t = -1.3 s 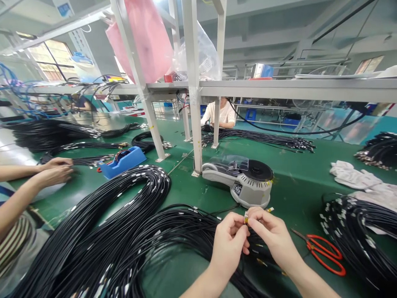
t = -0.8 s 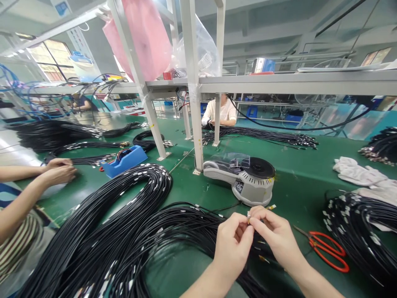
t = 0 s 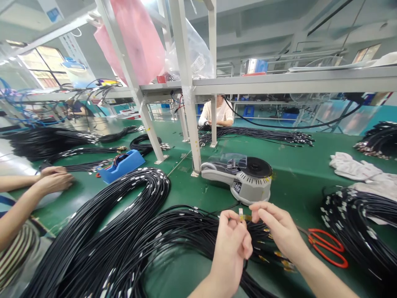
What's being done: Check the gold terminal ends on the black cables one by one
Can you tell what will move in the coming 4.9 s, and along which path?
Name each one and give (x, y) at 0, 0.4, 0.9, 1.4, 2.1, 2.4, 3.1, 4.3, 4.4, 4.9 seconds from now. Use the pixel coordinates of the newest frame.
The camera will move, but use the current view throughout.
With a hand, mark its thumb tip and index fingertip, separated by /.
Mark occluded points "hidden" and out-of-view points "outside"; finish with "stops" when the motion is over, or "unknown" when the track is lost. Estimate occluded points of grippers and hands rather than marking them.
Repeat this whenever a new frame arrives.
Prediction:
black cable with metal connector: (242, 222) (245, 227) (248, 235) (252, 238) (259, 231) hidden hidden hidden hidden hidden
black cable with metal connector: hidden hidden hidden hidden hidden hidden outside (245, 222) stops
yellow tape piece: (247, 219) (247, 222) (249, 223) (254, 228) hidden hidden hidden hidden hidden hidden
yellow tape piece: hidden hidden hidden hidden hidden (272, 178) (301, 183) (249, 217) (247, 218) (249, 211)
left hand: (244, 221)/(238, 222) (250, 226)/(241, 229) (249, 226)/(252, 234) (254, 228)/(257, 244) (259, 253)/(265, 256) (273, 284)/(273, 248) outside (248, 222)/(243, 222) (248, 222)/(244, 221) (245, 219)/(240, 224)
right hand: (259, 209)/(252, 211) (251, 219)/(251, 224) (251, 219)/(253, 228) (253, 226)/(252, 225) (267, 206)/(271, 217) (282, 173)/(282, 179) (304, 185)/(303, 188) (251, 215)/(253, 223) (249, 217)/(252, 227) (249, 216)/(249, 213)

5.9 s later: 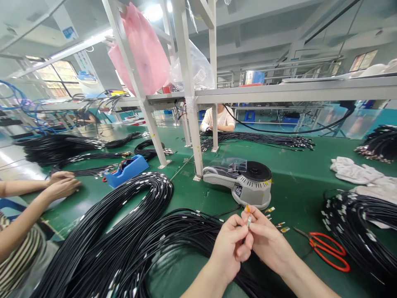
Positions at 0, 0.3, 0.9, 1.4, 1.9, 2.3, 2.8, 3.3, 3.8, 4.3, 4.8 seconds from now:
black cable with metal connector: (249, 228) (248, 227) (241, 223) (244, 224) (243, 224) (233, 224) (240, 225) (241, 231) (242, 233) (247, 236) (245, 233)
yellow tape piece: (248, 209) (249, 209) (245, 222) (244, 220) (244, 221) (237, 218) (242, 220) (243, 219) (245, 221) (249, 225) (250, 219)
left hand: (248, 225)/(242, 229) (249, 225)/(243, 228) (244, 219)/(241, 219) (246, 220)/(244, 223) (242, 217)/(242, 227) (231, 210)/(232, 220) (245, 221)/(240, 225) (245, 222)/(242, 227) (244, 220)/(246, 232) (248, 222)/(252, 239) (250, 225)/(249, 232)
right hand: (251, 222)/(249, 213) (251, 225)/(251, 214) (247, 218)/(251, 230) (247, 218)/(251, 230) (246, 220)/(249, 231) (251, 211)/(246, 211) (247, 215)/(244, 218) (246, 216)/(247, 224) (246, 216)/(248, 226) (249, 220)/(249, 227) (251, 212)/(257, 227)

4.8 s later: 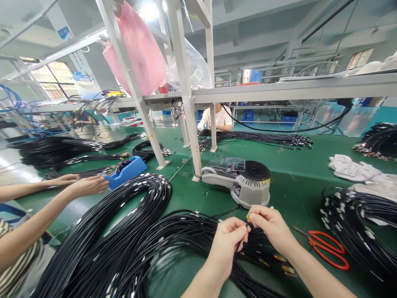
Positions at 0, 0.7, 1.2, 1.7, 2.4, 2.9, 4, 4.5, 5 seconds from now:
black cable with metal connector: hidden hidden hidden hidden (287, 272) (275, 244) (242, 231) (242, 230) (244, 227)
yellow tape piece: hidden hidden hidden (267, 181) (306, 203) (301, 201) (243, 219) stops
left hand: (248, 225)/(247, 232) (246, 224)/(246, 229) (264, 250)/(266, 253) outside/(287, 277) (281, 276)/(287, 283) (267, 254)/(265, 257) (246, 218)/(242, 225) (246, 220)/(243, 227) (249, 225)/(244, 229)
right hand: (250, 212)/(256, 227) (250, 214)/(251, 225) (269, 194)/(265, 193) (268, 176)/(272, 183) (307, 216)/(304, 205) (302, 215)/(297, 202) (243, 218)/(247, 229) (244, 218)/(247, 231) (244, 220)/(249, 231)

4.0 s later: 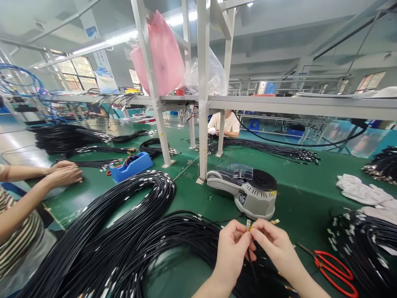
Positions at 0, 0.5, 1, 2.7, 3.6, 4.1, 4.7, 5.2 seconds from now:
black cable with metal connector: (249, 240) (249, 240) (251, 237) (250, 243) (255, 252) (250, 234) hidden hidden
yellow tape piece: (250, 228) (250, 229) (251, 231) (251, 228) (251, 222) (252, 219) hidden hidden
yellow tape piece: hidden hidden hidden hidden hidden hidden (275, 193) (315, 211)
left hand: (254, 227)/(249, 234) (254, 229)/(250, 236) (258, 235)/(251, 238) (252, 233)/(253, 242) (260, 238)/(263, 252) (260, 238)/(256, 252) outside (283, 278)/(284, 291)
right hand: (251, 228)/(254, 239) (251, 227)/(254, 241) (252, 229)/(256, 242) (252, 224)/(252, 233) (259, 229)/(263, 240) (279, 206)/(270, 206) (278, 189)/(282, 197) (311, 223)/(310, 213)

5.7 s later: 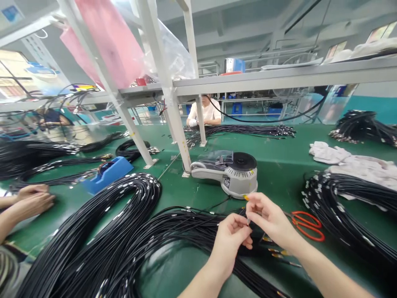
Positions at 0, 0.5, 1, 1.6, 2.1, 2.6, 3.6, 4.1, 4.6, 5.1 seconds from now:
black cable with metal connector: (247, 225) (237, 217) (238, 221) (237, 221) (234, 214) (238, 217) (234, 218) (235, 219) (235, 222) (239, 225)
yellow tape piece: (246, 197) (241, 210) (243, 204) (243, 203) (246, 200) (238, 213) (235, 215) (236, 215) (237, 213) (241, 218)
left hand: (252, 227)/(248, 225) (241, 216)/(239, 215) (239, 222)/(235, 235) (237, 223)/(232, 234) (236, 211)/(237, 213) (238, 212)/(238, 217) (231, 210)/(232, 220) (237, 214)/(234, 219) (238, 215)/(237, 220) (242, 218)/(243, 230)
right hand: (249, 211)/(246, 199) (243, 212)/(245, 213) (242, 215)/(245, 205) (240, 213)/(243, 205) (244, 206)/(245, 205) (239, 213)/(243, 225) (235, 213)/(238, 223) (240, 212)/(240, 218) (239, 209)/(240, 217) (241, 215)/(239, 214)

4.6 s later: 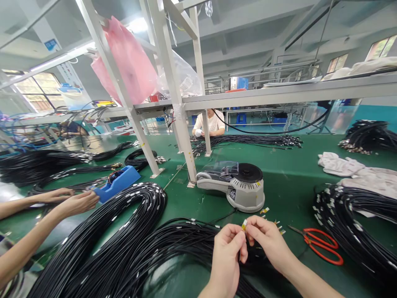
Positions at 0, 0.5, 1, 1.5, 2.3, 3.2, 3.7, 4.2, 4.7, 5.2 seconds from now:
black cable with metal connector: (242, 238) (246, 242) (251, 234) hidden hidden hidden hidden hidden hidden hidden
black cable with metal connector: hidden hidden hidden hidden (271, 260) (250, 240) (250, 240) (250, 241) stops
yellow tape piece: (244, 228) (248, 233) (253, 224) hidden hidden hidden hidden hidden hidden hidden
yellow tape piece: hidden hidden hidden (258, 185) (274, 213) (251, 234) (251, 235) (252, 237) (250, 235) (248, 234)
left hand: (245, 230)/(244, 235) (249, 233)/(250, 247) (246, 251)/(255, 253) (269, 295)/(268, 283) (270, 261)/(276, 272) (253, 238)/(252, 241) (253, 239)/(252, 240) (254, 237)/(250, 245) (251, 237)/(247, 243) (251, 236)/(248, 242)
right hand: (245, 224)/(246, 232) (248, 229)/(246, 229) (257, 219)/(257, 222) (260, 182)/(257, 187) (278, 222)/(275, 220) (252, 233)/(259, 247) (251, 233)/(260, 247) (250, 235)/(258, 250) (253, 231)/(248, 233) (252, 230)/(254, 240)

